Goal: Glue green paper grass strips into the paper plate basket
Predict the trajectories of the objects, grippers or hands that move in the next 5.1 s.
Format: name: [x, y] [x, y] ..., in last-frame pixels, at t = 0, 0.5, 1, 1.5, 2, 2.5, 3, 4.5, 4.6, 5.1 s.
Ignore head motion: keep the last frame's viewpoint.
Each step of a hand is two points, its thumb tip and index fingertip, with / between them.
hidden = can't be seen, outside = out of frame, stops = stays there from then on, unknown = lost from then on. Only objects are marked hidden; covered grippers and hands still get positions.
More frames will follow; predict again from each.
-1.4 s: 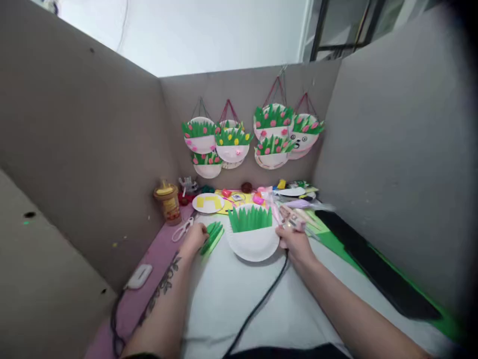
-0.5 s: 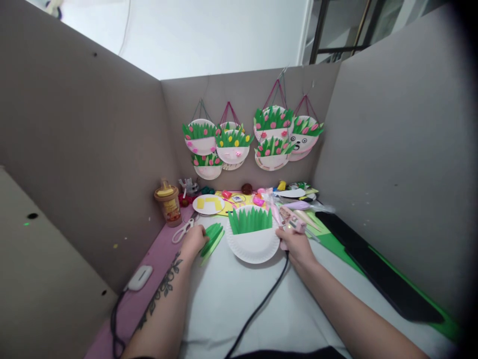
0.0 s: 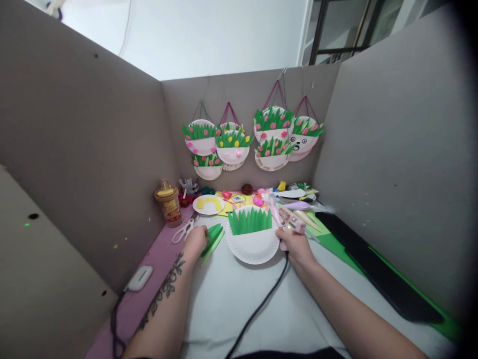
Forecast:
left hand: [207, 240]/[207, 236] [207, 240]/[207, 236] [206, 240]/[207, 235] [207, 240]/[207, 236] [207, 240]/[207, 236] [205, 236]/[207, 237] [211, 235]/[213, 235] [219, 240]/[223, 239] stops

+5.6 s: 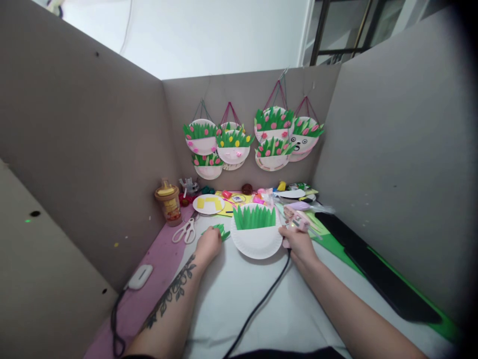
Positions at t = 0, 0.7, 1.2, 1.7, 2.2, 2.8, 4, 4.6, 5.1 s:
green paper grass strip: [220, 230] [216, 219] [226, 227] [227, 229] [223, 227] [228, 231] [227, 230] [210, 220] [227, 231]
left hand: [219, 237]/[220, 240] [219, 218]/[214, 218] [231, 233]/[226, 225] [225, 225]/[221, 228] [220, 224]/[217, 226] [228, 231]/[223, 235] [224, 225]/[219, 227] [200, 212]/[196, 219] [225, 225]/[219, 231]

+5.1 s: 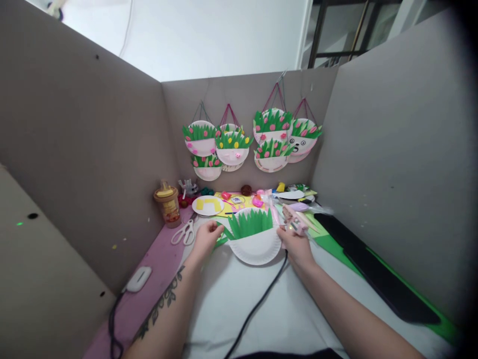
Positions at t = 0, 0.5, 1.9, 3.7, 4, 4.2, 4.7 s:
paper plate basket with green grass: [254, 235] [254, 237] [255, 237] [269, 234] stops
pink hot glue gun: [295, 222] [294, 222] [298, 223] [347, 255] [344, 254] [342, 255] [338, 249]
green paper grass strip: [226, 232] [225, 230] [225, 231] [207, 245] [203, 261] [208, 258] [216, 246]
left hand: [224, 227]/[219, 232] [225, 226]/[218, 231] [226, 227]/[221, 232] [215, 237]/[215, 239] [213, 247]/[211, 251] [217, 246]/[216, 249] unknown
right hand: [277, 229]/[280, 226] [276, 229]/[279, 226] [278, 229]/[281, 226] [301, 232]/[301, 235] stops

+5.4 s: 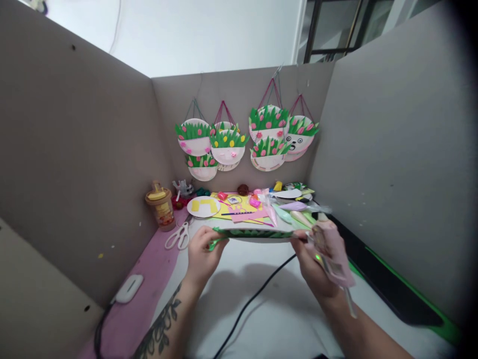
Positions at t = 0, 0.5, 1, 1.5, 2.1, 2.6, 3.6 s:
paper plate basket with green grass: [258, 234] [250, 237] [252, 243] [251, 239] [249, 242] [250, 245] [253, 243]
pink hot glue gun: [330, 251] [303, 229] [298, 224] [296, 224] [291, 222] stops
left hand: [224, 238]/[224, 239] [215, 228]/[213, 228] [218, 235]/[215, 239] [221, 237]/[220, 240] [225, 236]/[220, 242] [226, 240]/[221, 242] [228, 241]/[222, 243]
right hand: [294, 235]/[296, 234] [280, 232]/[289, 225] [276, 231]/[281, 228] [275, 231]/[281, 228] [272, 233]/[277, 228] [270, 235]/[274, 230] [274, 229]/[278, 222]

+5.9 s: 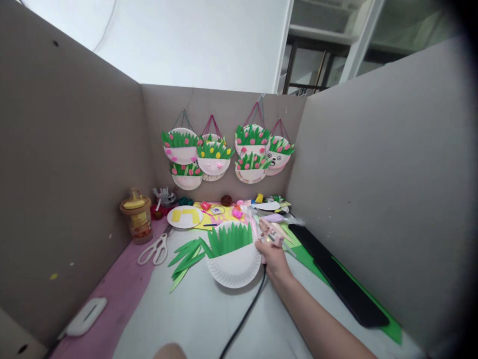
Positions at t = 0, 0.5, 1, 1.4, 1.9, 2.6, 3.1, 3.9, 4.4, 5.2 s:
green paper grass strip: [207, 248] [208, 245] [209, 246] [209, 249] [209, 243] [204, 240] [212, 239] [209, 241] [208, 242] hidden
green paper grass strip: hidden hidden hidden hidden hidden hidden hidden [183, 245] [184, 244] [182, 234]

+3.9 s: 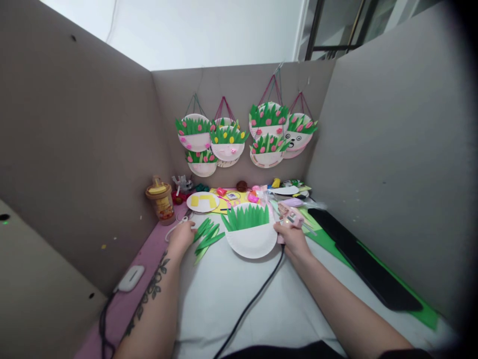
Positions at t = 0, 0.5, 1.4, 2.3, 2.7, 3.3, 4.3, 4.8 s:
paper plate basket with green grass: [250, 229] [250, 231] hidden [246, 236] stops
pink hot glue gun: [291, 216] [290, 217] hidden [284, 221] [282, 221] [281, 221] [284, 218] [286, 219]
green paper grass strip: [226, 222] [224, 223] hidden [222, 231] [221, 234] hidden hidden hidden
green paper grass strip: [202, 226] [202, 225] [200, 216] [213, 212] [203, 215] [213, 219] [224, 230] [227, 231]
left hand: [194, 230]/[194, 225] [202, 232]/[199, 228] [199, 222]/[196, 226] [214, 215]/[220, 213] [205, 211]/[210, 216] [220, 221]/[219, 217] [226, 229]/[224, 231] [226, 238]/[227, 242]

